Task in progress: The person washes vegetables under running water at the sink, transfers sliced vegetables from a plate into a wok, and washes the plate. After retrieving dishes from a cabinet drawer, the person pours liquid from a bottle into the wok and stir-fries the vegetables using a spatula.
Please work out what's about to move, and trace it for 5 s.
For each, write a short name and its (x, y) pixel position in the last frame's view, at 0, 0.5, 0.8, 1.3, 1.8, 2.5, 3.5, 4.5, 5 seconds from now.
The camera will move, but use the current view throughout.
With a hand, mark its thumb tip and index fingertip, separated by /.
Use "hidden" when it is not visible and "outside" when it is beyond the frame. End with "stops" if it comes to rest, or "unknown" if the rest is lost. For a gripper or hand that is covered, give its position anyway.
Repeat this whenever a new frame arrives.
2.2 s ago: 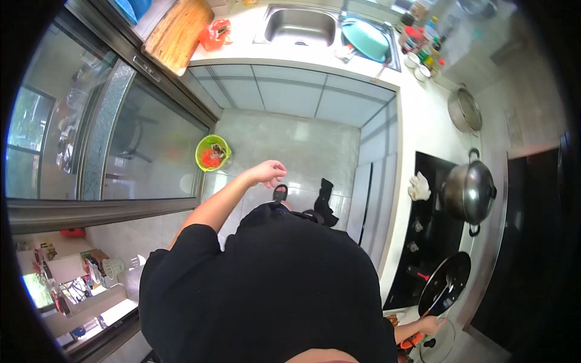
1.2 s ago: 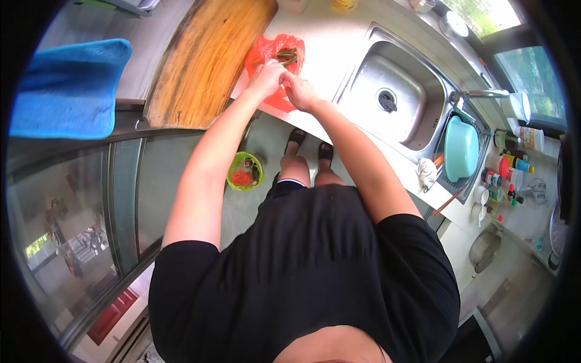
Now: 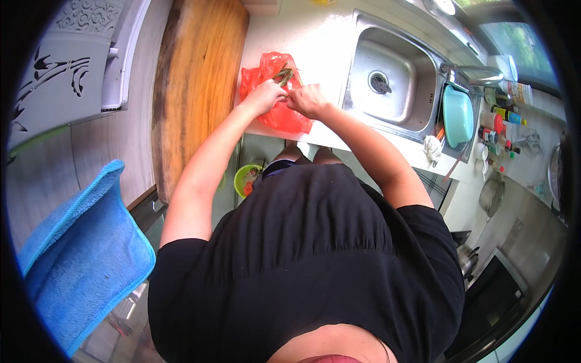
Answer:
red plastic bag: (275, 91) (277, 96) (293, 96) (300, 87) stops
green onion stalk: (286, 93) (335, 89) (359, 85) (396, 80) (429, 78) (423, 66) (419, 72) (406, 76) hidden
chrome faucet lever: hidden hidden (464, 88) (459, 88) (465, 91) (465, 91) (465, 91) (453, 89) (466, 107)
left hand: (283, 98)/(283, 97) (272, 93)/(273, 86) (285, 94)/(288, 75) (427, 91)/(432, 87) (452, 85)/(450, 84) (453, 73)/(451, 70) (442, 74)/(442, 74) (430, 83)/(425, 82) (382, 69)/(379, 69)
right hand: (288, 100)/(296, 99) (348, 64)/(343, 66) (450, 75)/(447, 75) (461, 93)/(457, 93) (456, 82)/(452, 79) (449, 83)/(445, 81) (447, 82)/(441, 87) (447, 87)/(447, 84) (442, 119)/(441, 103)

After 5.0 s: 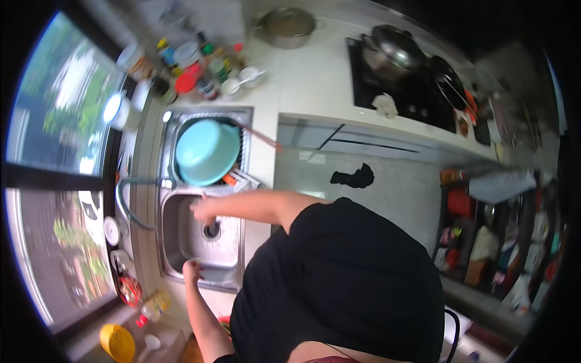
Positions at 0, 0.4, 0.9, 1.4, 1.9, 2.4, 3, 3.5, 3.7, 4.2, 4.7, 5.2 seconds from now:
green onion stalk: hidden hidden hidden (448, 116) (446, 84) (438, 90) stops
left hand: (195, 263)/(196, 264) (244, 210)/(245, 217) (418, 147)/(413, 151) (474, 114)/(475, 115) (463, 81)/(464, 81) (485, 86)/(488, 83) (420, 124)/(416, 122) (413, 109)/(409, 107) (425, 124)/(423, 116) (451, 178)/(445, 171) (457, 174)/(453, 171) (465, 166)/(462, 164)
right hand: (205, 222)/(192, 222) (243, 212)/(232, 205) (412, 157)/(415, 156) (474, 119)/(474, 122) (466, 90)/(461, 93) (497, 128)/(494, 124) (479, 215)/(476, 217) (486, 196)/(483, 197) (494, 172)/(491, 172) (499, 160)/(497, 160) (499, 160)/(498, 159) (501, 165)/(500, 164)

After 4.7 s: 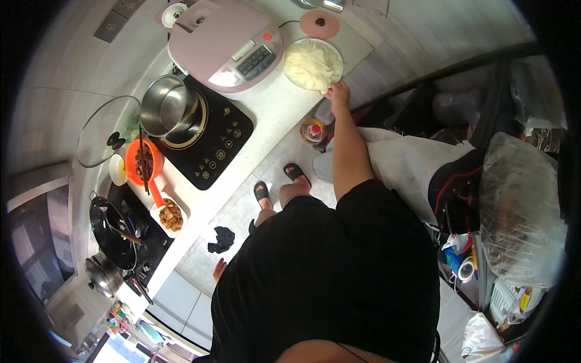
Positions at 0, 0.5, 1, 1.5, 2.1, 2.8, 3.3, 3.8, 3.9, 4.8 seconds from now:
metal spatula with wooden handle: (125, 235) (125, 235) (125, 235) (125, 235) (125, 235) (116, 244) (121, 258) (119, 279) (118, 277) (102, 280)
round white plate: (313, 64) (328, 71) (320, 87) (221, 144) (166, 319) (163, 336) (142, 332) (139, 327) stops
pile of pale vegetable slices: (310, 64) (326, 72) (321, 87) (228, 139) (167, 317) (162, 337) (141, 333) (139, 329) stops
left hand: (225, 264)/(222, 257) (219, 254)/(218, 247) (220, 224)/(221, 216) (207, 248)/(207, 231) (180, 352)/(171, 334) (180, 351)/(174, 345) (157, 349)/(151, 342) (152, 345)/(146, 338) stops
right hand: (331, 83)/(331, 76) (341, 92)/(341, 86) (346, 113)/(345, 104) (264, 151)/(257, 137) (173, 319)/(164, 310) (122, 259)/(114, 249) (135, 267)/(126, 260) (133, 280)/(126, 274) (131, 277)/(124, 270) (112, 267)/(106, 258)

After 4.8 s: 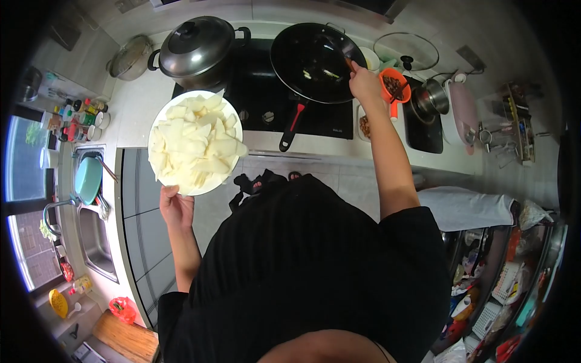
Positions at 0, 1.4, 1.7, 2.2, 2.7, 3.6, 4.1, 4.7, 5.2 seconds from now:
metal spatula with wooden handle: (344, 56) (323, 96) (323, 96) (354, 91) (348, 99) (371, 85) (354, 62) (375, 96) (365, 97)
round white plate: (195, 142) (205, 132) (208, 132) (214, 130) (213, 130) (214, 132) (216, 129) (259, 85) (255, 70)
pile of pale vegetable slices: (195, 142) (206, 131) (208, 132) (214, 130) (214, 130) (214, 132) (217, 129) (260, 85) (257, 71)
left hand: (173, 187)/(173, 167) (176, 173)/(179, 152) (178, 172)/(181, 152) (182, 169)/(186, 147) (183, 171)/(187, 149) (184, 172)/(186, 150) (183, 169)/(187, 148) (231, 109)/(240, 92) (229, 97)/(235, 80)
right hand: (354, 74)/(353, 64) (316, 127)/(312, 122) (340, 135)/(333, 128) (359, 118)/(360, 101) (357, 135)/(355, 119) (388, 119)/(379, 106) (360, 89)/(358, 73) (380, 127)/(383, 114) (359, 126)/(361, 115)

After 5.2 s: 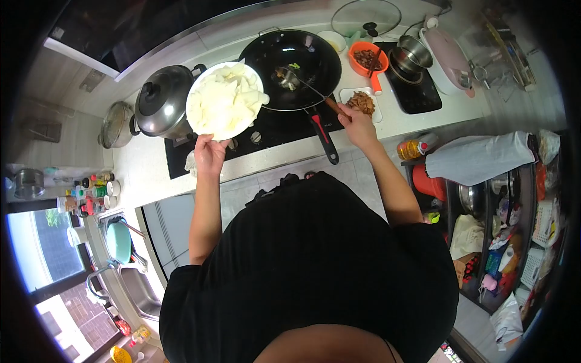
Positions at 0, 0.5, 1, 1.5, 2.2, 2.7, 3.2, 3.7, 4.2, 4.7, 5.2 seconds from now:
metal spatula with wooden handle: (318, 93) (297, 85) (289, 96) (292, 93) (291, 88) (294, 87) (296, 91) (298, 89) (299, 86) (301, 89) (302, 95)
round white plate: (224, 102) (202, 131) (195, 140) (194, 147) (196, 148) (197, 148) (199, 148) (202, 146) stops
pile of pale vegetable slices: (226, 102) (201, 130) (195, 140) (193, 147) (195, 147) (197, 147) (199, 147) (202, 145) stops
left hand: (210, 135)/(211, 117) (194, 165)/(192, 148) (189, 177)/(186, 159) (186, 185)/(183, 167) (188, 185)/(185, 167) (190, 187)/(188, 168) (193, 186)/(190, 168) (195, 184)/(191, 166) stops
right hand: (341, 114)/(339, 103) (333, 112)/(331, 99) (326, 121)/(324, 107) (338, 116)/(336, 103) (334, 113)/(332, 100) (333, 114)/(331, 101) (332, 116)/(331, 103) (333, 116)/(332, 102) (335, 116)/(333, 102) (335, 116)/(333, 102) (340, 124)/(339, 110)

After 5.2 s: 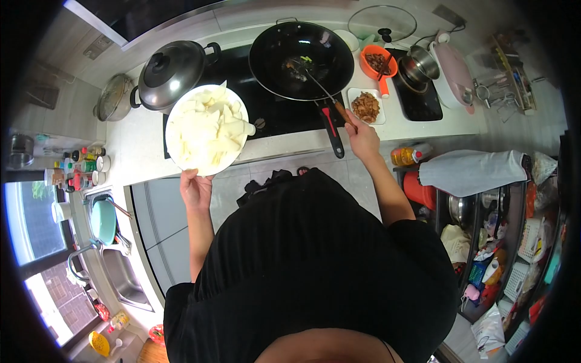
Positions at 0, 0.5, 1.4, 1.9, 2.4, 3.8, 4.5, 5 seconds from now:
metal spatula with wooden handle: (325, 92) (330, 91) (339, 76) (342, 78) (359, 90) (348, 73) (361, 52) (330, 69)
round white plate: (207, 130) (208, 130) (209, 130) (248, 88) (279, 68) (255, 54) (244, 58) (253, 53)
pile of pale vegetable slices: (209, 129) (210, 129) (211, 129) (252, 88) (294, 69) (315, 61) stops
right hand: (348, 125)/(348, 111) (354, 123)/(354, 109) (356, 107)/(356, 94) (359, 108)/(360, 96) (377, 126)/(380, 112) (379, 96)/(371, 84) (378, 70)/(378, 63) (352, 88)/(350, 77)

